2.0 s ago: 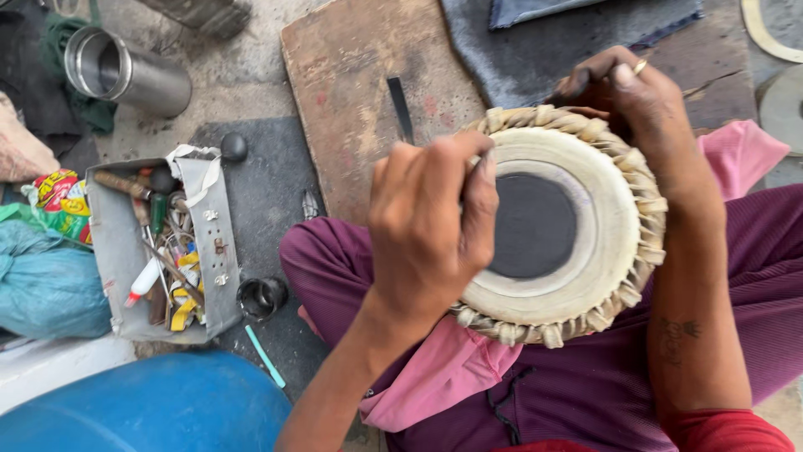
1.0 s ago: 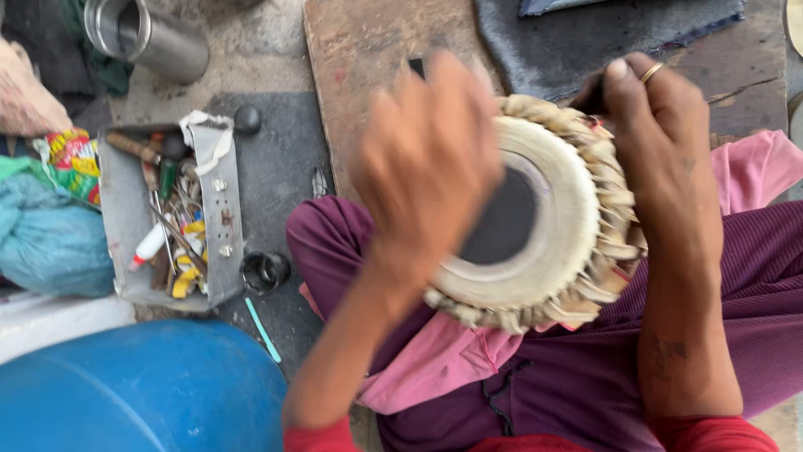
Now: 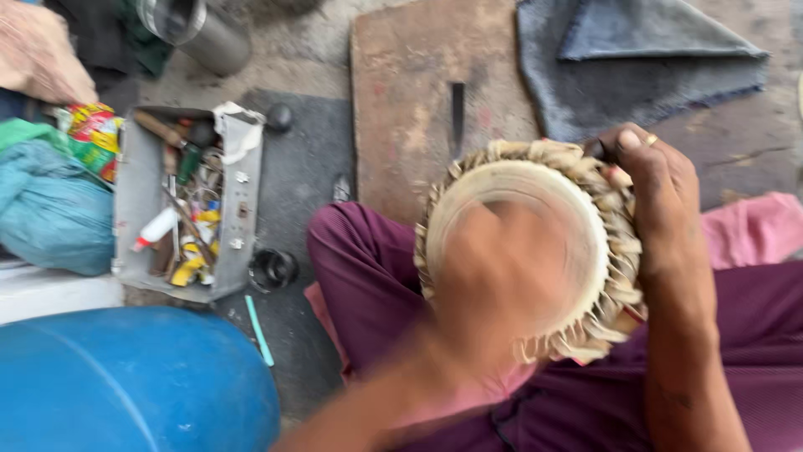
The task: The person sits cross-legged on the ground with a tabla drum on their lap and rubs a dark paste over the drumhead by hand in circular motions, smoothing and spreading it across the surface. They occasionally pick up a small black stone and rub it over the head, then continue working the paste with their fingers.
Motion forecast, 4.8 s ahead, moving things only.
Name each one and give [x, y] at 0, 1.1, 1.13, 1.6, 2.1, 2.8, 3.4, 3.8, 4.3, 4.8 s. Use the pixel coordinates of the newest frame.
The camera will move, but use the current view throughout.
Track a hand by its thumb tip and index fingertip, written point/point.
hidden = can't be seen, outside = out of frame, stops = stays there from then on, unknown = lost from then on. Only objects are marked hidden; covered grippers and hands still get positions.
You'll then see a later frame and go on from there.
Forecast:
tabla drum: [524, 247] [531, 240] [542, 234] [541, 236] [529, 223] [544, 230] [528, 222] [543, 231] [551, 229] [567, 202]
smooth black polishing stone: [597, 149] hidden hidden hidden [627, 144] hidden hidden hidden [654, 152] hidden
left hand: [536, 191]/[523, 179] [527, 83]/[511, 62] [509, 62]/[494, 44] [559, 100]/[542, 76] [587, 117]/[569, 89] [596, 91]/[577, 65] [595, 112]/[575, 89] [512, 94]/[492, 80] [491, 104]/[470, 93] [535, 78]/[512, 66]
right hand: [632, 136]/[592, 163] [637, 136]/[606, 153] [644, 133]/[610, 153] [668, 130]/[635, 141] [675, 126]/[632, 144] [677, 140]/[649, 150] [680, 140]/[643, 159] [684, 151]/[645, 162] [698, 148]/[649, 166] [744, 137]/[697, 161]

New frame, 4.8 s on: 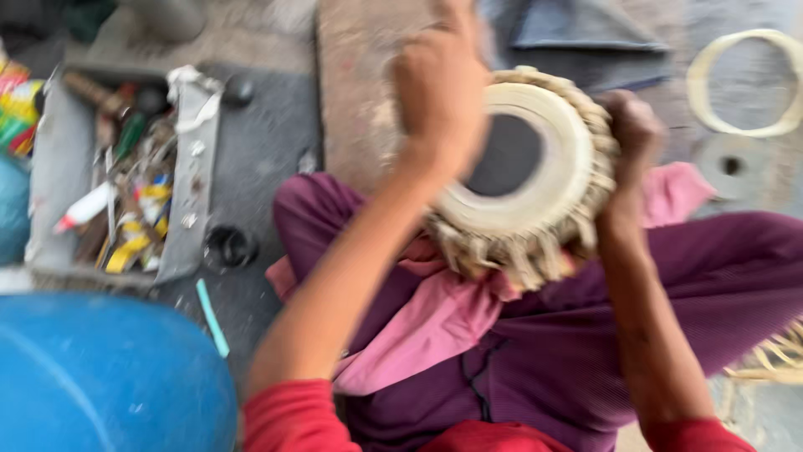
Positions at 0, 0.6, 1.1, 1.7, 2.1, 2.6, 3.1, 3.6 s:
tabla drum: [514, 169] [612, 174] [596, 171] [574, 188] [601, 198] [608, 182] stops
smooth black polishing stone: hidden hidden [652, 191] [644, 183] [689, 185] [668, 271] [641, 274] [625, 322]
left hand: [496, 39]/[478, 29] [601, 123]/[572, 86] [505, 128]/[483, 109] [487, 195]/[473, 154] [555, 260]/[493, 212] [634, 302]/[598, 251] [635, 305]/[604, 251] [620, 353]/[616, 274]
right hand: [643, 105]/[611, 130] [692, 138]/[689, 114] [606, 187]/[635, 136] [651, 142]/[664, 109] [755, 100]/[724, 100] outside/[737, 133] [783, 204]/[738, 223] [760, 362]/[730, 332]

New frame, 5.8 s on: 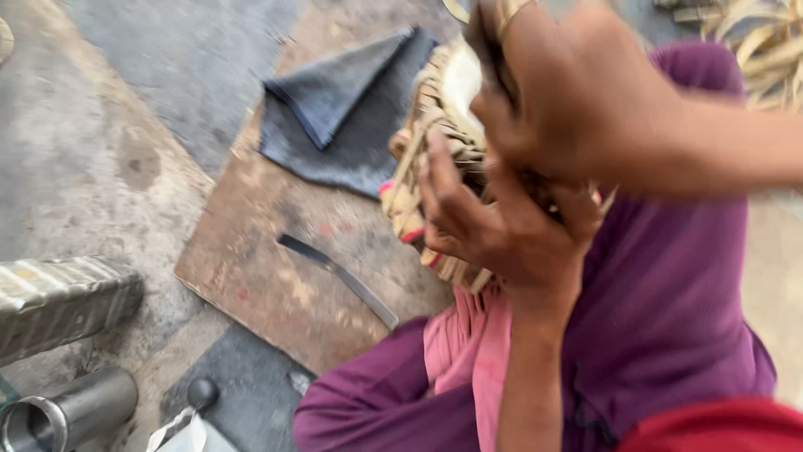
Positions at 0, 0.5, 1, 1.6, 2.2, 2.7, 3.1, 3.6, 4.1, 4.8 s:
tabla drum: [470, 157] [488, 154] [513, 155] [503, 204] [485, 176] [485, 202] [482, 243] [466, 254] stops
smooth black polishing stone: hidden hidden hidden hidden hidden [551, 33] [580, 101] [522, 229] [451, 353] [458, 335]
left hand: [560, 174]/[488, 143] [546, 194]/[467, 205] [526, 220]/[468, 231] [512, 268]/[454, 269] [504, 250]/[450, 255] [466, 283]/[385, 254] [404, 357]/[380, 306] [470, 386]/[397, 342] [437, 320]/[427, 325] [368, 319]/[440, 315]
right hand: [503, 71]/[505, 43] [488, 95]/[485, 66] [472, 75]/[494, 69] [452, 71]/[468, 65] [454, 71]/[460, 62] outside [550, 20]/[567, 5] [504, 161]/[463, 158] outside/[462, 29] [413, 42]/[407, 58]

